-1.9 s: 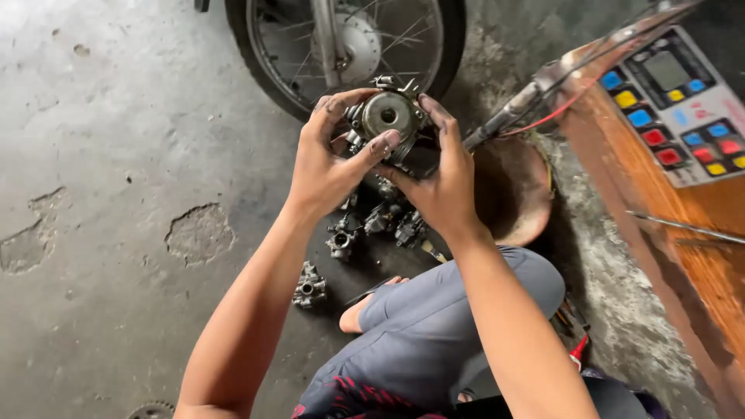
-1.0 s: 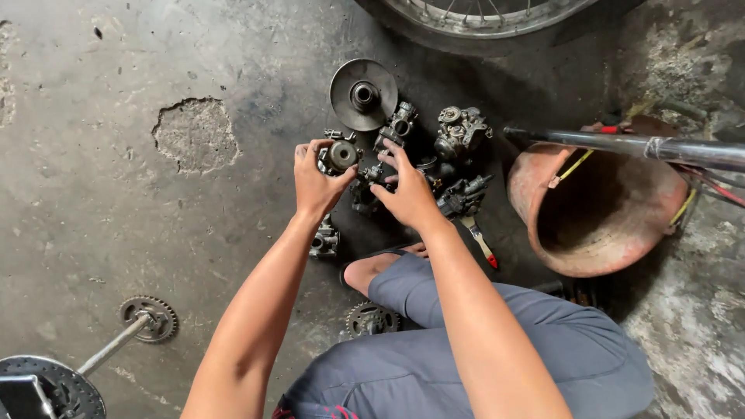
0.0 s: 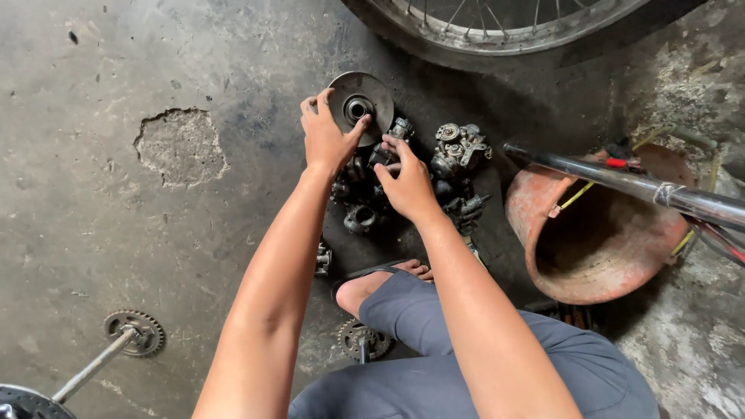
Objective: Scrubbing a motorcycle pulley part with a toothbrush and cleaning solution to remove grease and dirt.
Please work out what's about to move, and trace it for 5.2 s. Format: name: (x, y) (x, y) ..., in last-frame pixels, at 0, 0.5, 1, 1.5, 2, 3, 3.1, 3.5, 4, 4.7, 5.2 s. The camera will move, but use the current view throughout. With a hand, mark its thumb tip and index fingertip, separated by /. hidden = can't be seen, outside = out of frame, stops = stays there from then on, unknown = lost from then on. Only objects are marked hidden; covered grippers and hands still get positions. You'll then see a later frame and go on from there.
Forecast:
round metal pulley assembly: (360, 108) (359, 122) (392, 113) hidden hidden outside outside outside outside outside outside
left hand: (368, 119)/(332, 93) (371, 130)/(331, 104) (396, 126)/(350, 79) outside unknown
right hand: (379, 168)/(383, 139) (380, 167)/(390, 139) (422, 130)/(437, 99) outside outside outside outside outside outside outside outside

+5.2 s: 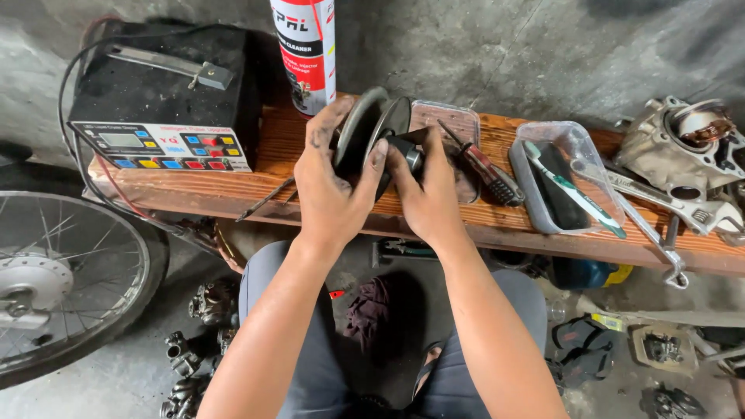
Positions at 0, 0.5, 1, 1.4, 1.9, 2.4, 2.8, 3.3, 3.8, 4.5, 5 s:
round metal pulley assembly: (376, 143) (367, 143) (360, 143) (352, 142) (352, 137) (398, 141) (512, 156) (537, 156) (512, 149) (365, 162) (344, 158)
dark metal collar sleeve: hidden hidden (381, 146) (403, 149) (422, 149) (558, 157) (558, 171) (546, 166) stops
left hand: (378, 142)/(343, 97) (352, 163)/(331, 101) (346, 160)/(325, 107) (338, 157)/(317, 105) (337, 155)/(296, 100) (370, 169)/(352, 103) (482, 181)/(474, 105) (518, 165)/(509, 102) (510, 163)/(485, 101) (372, 200)/(340, 108) (345, 187)/(321, 109)
right hand: (386, 151)/(398, 148) (365, 149)/(391, 139) (370, 165)/(389, 130) (389, 162)/(404, 124) (422, 162)/(439, 127) (582, 179)/(615, 139) (592, 190)/(620, 152) (588, 184)/(607, 153) (509, 173)/(535, 144) (374, 180)/(389, 145) (349, 230)/(388, 125)

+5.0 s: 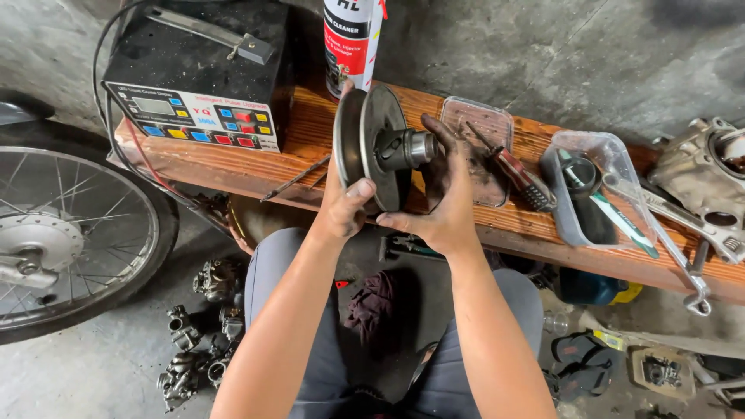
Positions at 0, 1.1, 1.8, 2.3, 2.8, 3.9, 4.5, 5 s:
round metal pulley assembly: (375, 149) (384, 157) (389, 162) (379, 160) (385, 162) (381, 144) (376, 143) (384, 138)
left hand: (375, 180)/(354, 94) (403, 214)/(354, 100) (404, 217)/(348, 102) (389, 220)/(347, 101) (391, 216)/(346, 104) (339, 145)/(362, 108) (333, 140)/(357, 121) (343, 130)/(365, 112)
right hand: (375, 226)/(425, 118) (383, 234)/(428, 139) (397, 233)/(430, 141) (378, 241)/(419, 140) (383, 235)/(423, 146) (378, 209)/(417, 128) (372, 205)/(410, 116) (373, 202)/(420, 121)

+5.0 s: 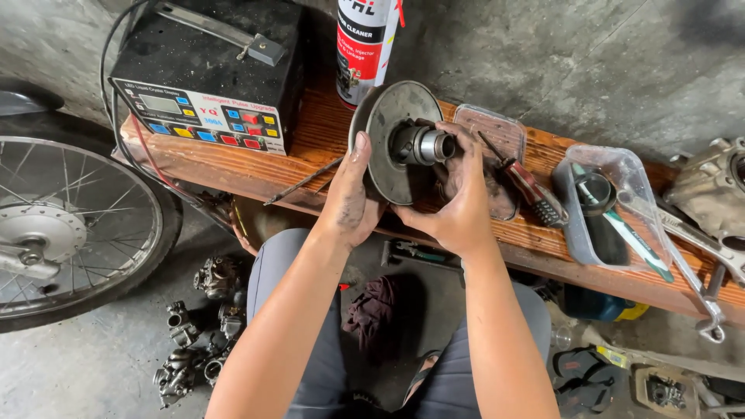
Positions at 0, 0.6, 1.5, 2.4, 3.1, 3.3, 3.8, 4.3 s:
small metal guide pin: hidden hidden hidden (367, 164) (369, 167) (387, 169) (495, 187) hidden
left hand: (360, 134)/(383, 116) (374, 129)/(371, 110) (381, 161)/(378, 147) (364, 171)/(359, 165) (371, 180)/(368, 166) (387, 174)/(381, 165) (487, 192)/(502, 183) (612, 232)/(626, 228)
right hand: (385, 208)/(439, 129) (381, 209)/(434, 129) (409, 187)/(436, 138) (415, 176)/(417, 169) (416, 173)/(414, 170) (417, 177)/(412, 174) (498, 191)/(493, 187) (641, 229)/(644, 223)

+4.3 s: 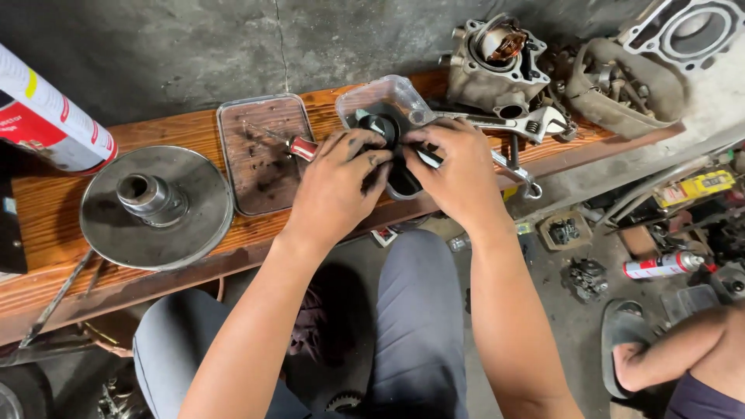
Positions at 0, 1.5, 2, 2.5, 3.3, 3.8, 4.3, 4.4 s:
round metal pulley assembly: (156, 206) (126, 207) (15, 203) outside (96, 226) (195, 192) (187, 191) (177, 187)
metal T-handle wrench: (58, 297) (58, 297) (70, 277) (83, 256) (184, 142) (256, 154) (266, 147) (257, 151)
left hand: (384, 165)/(393, 156) (127, 222)/(78, 203) outside outside (63, 264)/(18, 237) (200, 208)/(162, 177) (207, 210)/(151, 180) (199, 209)/(140, 181)
right hand: (405, 149)/(405, 142) (174, 186)/(163, 169) (101, 242)/(86, 237) (87, 243)/(91, 239) (242, 152)/(232, 148) (285, 166)/(280, 160) (278, 175)/(286, 178) (268, 162)/(269, 159)

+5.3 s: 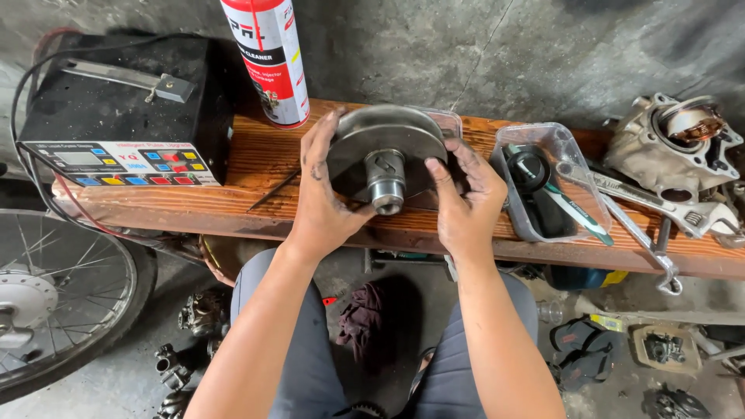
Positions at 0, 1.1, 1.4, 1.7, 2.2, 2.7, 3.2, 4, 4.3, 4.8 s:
round metal pulley assembly: (387, 161) (355, 171) (358, 176) (360, 177) (358, 179) (360, 178) (357, 180) (348, 173) (338, 171) (352, 171)
left hand: (390, 191)/(332, 115) (335, 186)/(314, 178) (335, 166)/(336, 122) (346, 175)/(338, 109) (343, 218)/(342, 101) (349, 218)/(344, 98) (336, 218)/(338, 103) (344, 199)/(349, 153) (323, 188)/(329, 172) (330, 170)/(341, 157)
right hand: (428, 162)/(439, 145) (355, 197)/(380, 175) (365, 200)/(383, 170) (364, 204)/(382, 172) (380, 203)/(389, 171) (373, 211)/(390, 169) (376, 208)/(388, 170) (366, 204)/(372, 157) (351, 198)/(354, 153) (354, 201)/(359, 156)

